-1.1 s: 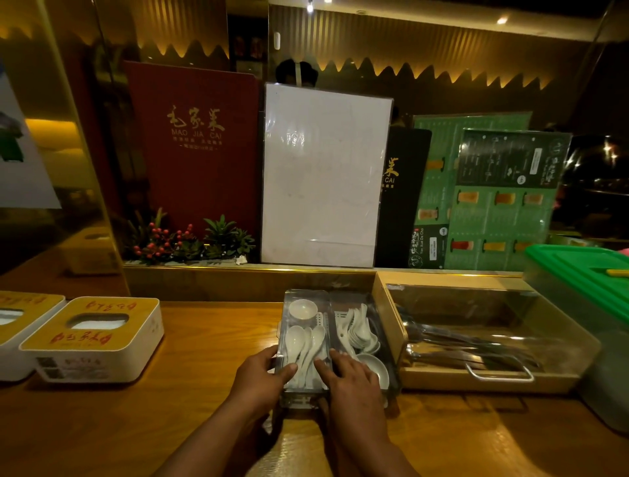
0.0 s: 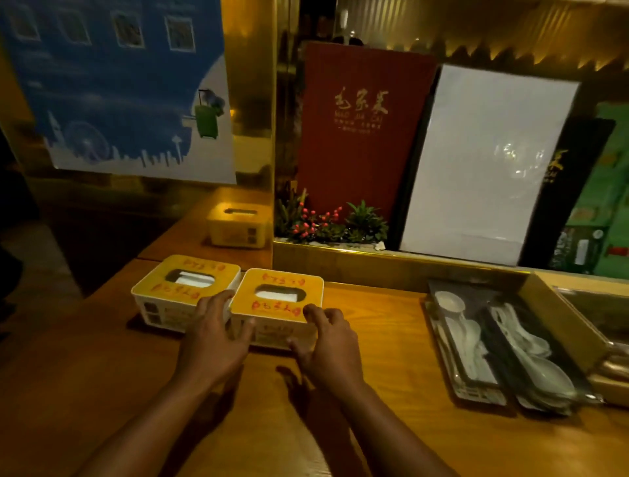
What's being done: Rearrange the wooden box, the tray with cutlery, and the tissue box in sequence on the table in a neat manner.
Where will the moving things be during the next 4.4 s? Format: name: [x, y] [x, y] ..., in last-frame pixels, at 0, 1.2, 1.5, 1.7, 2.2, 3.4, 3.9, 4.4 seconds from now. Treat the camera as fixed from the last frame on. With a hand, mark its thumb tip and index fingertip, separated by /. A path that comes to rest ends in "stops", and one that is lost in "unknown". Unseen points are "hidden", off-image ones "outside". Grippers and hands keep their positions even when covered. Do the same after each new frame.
white tissue box with yellow lid: [277, 307] [393, 292] [394, 290] [395, 290] [395, 291] [400, 292] stops
white tissue box with yellow lid: [185, 292] [185, 292] [185, 292] [185, 292] [185, 292] [216, 293] [309, 287] [323, 284]
left hand: [252, 318]/[234, 287] [370, 299]/[368, 281] [372, 297]/[370, 279] [373, 297]/[370, 278] [375, 303]/[371, 279] [190, 300]/[183, 268] [281, 292]/[280, 264] [301, 287]/[297, 261]
right hand: [289, 337]/[308, 304] [422, 307]/[429, 290] [423, 306]/[431, 288] [423, 305]/[431, 287] [422, 306]/[431, 286] [217, 310]/[233, 286] [321, 301]/[335, 284] [339, 299]/[354, 280]

